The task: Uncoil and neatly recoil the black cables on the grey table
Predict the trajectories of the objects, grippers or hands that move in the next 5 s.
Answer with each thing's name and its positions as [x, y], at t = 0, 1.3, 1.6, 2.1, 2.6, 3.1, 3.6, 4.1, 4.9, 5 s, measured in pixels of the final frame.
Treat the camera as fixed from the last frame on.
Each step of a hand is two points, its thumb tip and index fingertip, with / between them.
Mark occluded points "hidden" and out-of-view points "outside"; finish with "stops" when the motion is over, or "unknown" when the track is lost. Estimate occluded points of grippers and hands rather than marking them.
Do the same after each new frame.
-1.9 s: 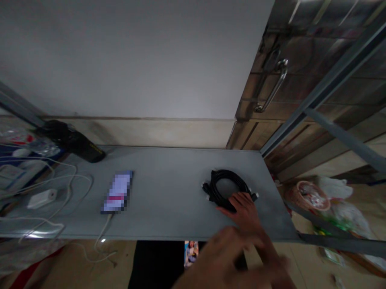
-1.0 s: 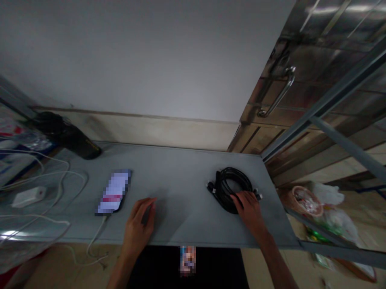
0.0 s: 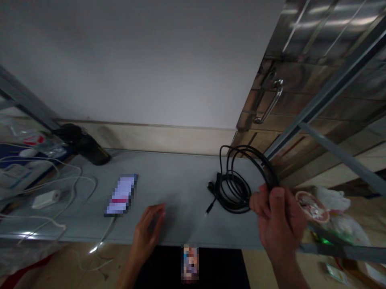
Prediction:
black cable: [249, 175] [198, 223] [200, 226] [189, 231] [190, 230] [190, 224] [196, 239] [200, 244] [192, 230] [190, 229]
left hand: [165, 216]/[166, 207] [190, 232]/[192, 222] [189, 236]/[192, 225] [136, 224]/[143, 211] [132, 226]/[140, 212] [124, 224]/[132, 210] [107, 221]/[117, 207] [98, 219]/[107, 208] [178, 214]/[187, 206] [179, 213]/[186, 206]
right hand: [275, 188]/[260, 195] [201, 239]/[193, 231] [207, 234]/[198, 234] [246, 224]/[236, 227] [248, 233]/[245, 224] [250, 237]/[244, 230] [295, 240]/[295, 219] [329, 250]/[321, 226] [213, 245]/[203, 232] [208, 246]/[200, 232]

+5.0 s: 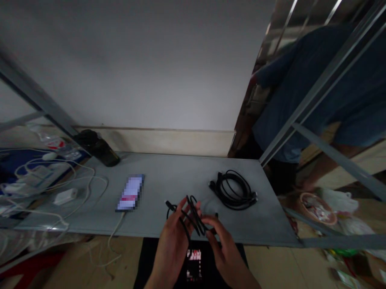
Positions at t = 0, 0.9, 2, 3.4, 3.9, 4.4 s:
black cable: [192, 218] [180, 218] [177, 194] stops
left hand: [183, 205]/[188, 199] [167, 207]/[172, 210] [179, 213]/[184, 207] [237, 223]/[243, 201] [242, 208]/[244, 196] [239, 203]/[238, 203]
right hand: [208, 234]/[201, 222] [185, 247]/[187, 237] [195, 253]/[191, 244] unknown

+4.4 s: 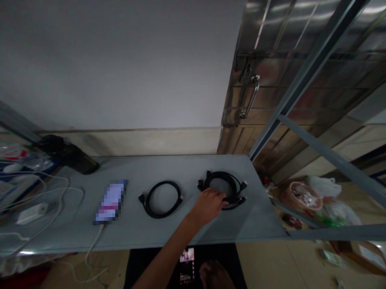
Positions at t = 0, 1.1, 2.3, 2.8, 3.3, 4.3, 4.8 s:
black cable: [224, 189] [194, 204] [191, 233] [192, 238] [191, 234] [208, 217] [210, 220]
left hand: [227, 203]/[226, 202] [154, 221]/[163, 223] [127, 230]/[140, 219] [68, 228]/[90, 221] [104, 228]/[120, 217] [217, 238]/[225, 224] [214, 255]/[226, 233]
right hand: [208, 275]/[202, 277] [212, 250]/[213, 233] [268, 233]/[263, 229] unknown

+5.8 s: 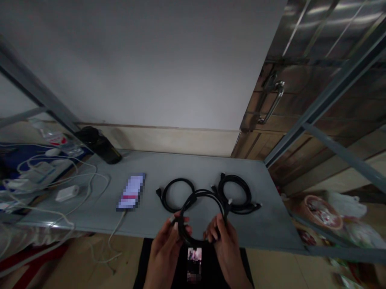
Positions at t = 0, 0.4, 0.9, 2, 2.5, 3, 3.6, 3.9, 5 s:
black cable: [203, 217] [185, 206] [184, 192] [180, 184] stops
black cable: [235, 193] [235, 193] [235, 193] [235, 193] [236, 193] [244, 190] [248, 201] [223, 213] [220, 218]
left hand: [179, 227]/[178, 215] [158, 196]/[163, 191] [176, 203]/[173, 187] [181, 204]/[188, 194] [184, 218]/[190, 213] [186, 218]/[190, 213] [202, 233]/[198, 209] [207, 224]/[210, 216] [151, 217]/[154, 217]
right hand: [219, 215]/[216, 231] [199, 199]/[198, 208] [189, 204]/[196, 191] [234, 211]/[233, 203] [237, 212]/[235, 206] [257, 195]/[255, 193] [286, 224]/[277, 230] [228, 233]/[226, 226] [279, 228]/[264, 230]

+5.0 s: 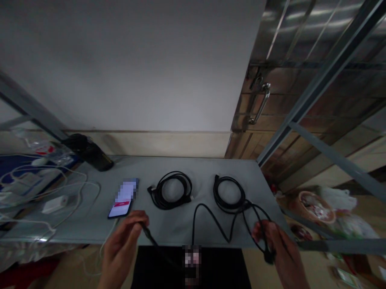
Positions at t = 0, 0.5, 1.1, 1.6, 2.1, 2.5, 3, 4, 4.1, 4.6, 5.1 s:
black cable: [212, 220] [207, 222] [204, 235] [205, 238] [206, 230] [198, 235] [194, 237] [194, 230] [191, 233] [180, 193] [178, 194]
left hand: [140, 224]/[145, 223] [108, 228]/[106, 228] [99, 230]/[99, 227] [134, 222]/[134, 219] [186, 223]/[190, 223] [196, 236]/[197, 215] [200, 245]/[189, 246] [184, 225]/[176, 248] [184, 231]/[175, 252] [171, 210]/[177, 214] [168, 209]/[178, 200]
right hand: [268, 226]/[256, 230] [274, 231]/[276, 229] [303, 233]/[298, 232] [266, 232]/[259, 232] [210, 238]/[203, 229] [213, 246]/[201, 253] [213, 231]/[213, 249] [207, 221]/[212, 237] [205, 223]/[211, 237] [181, 216]/[189, 203] [189, 206]/[185, 197]

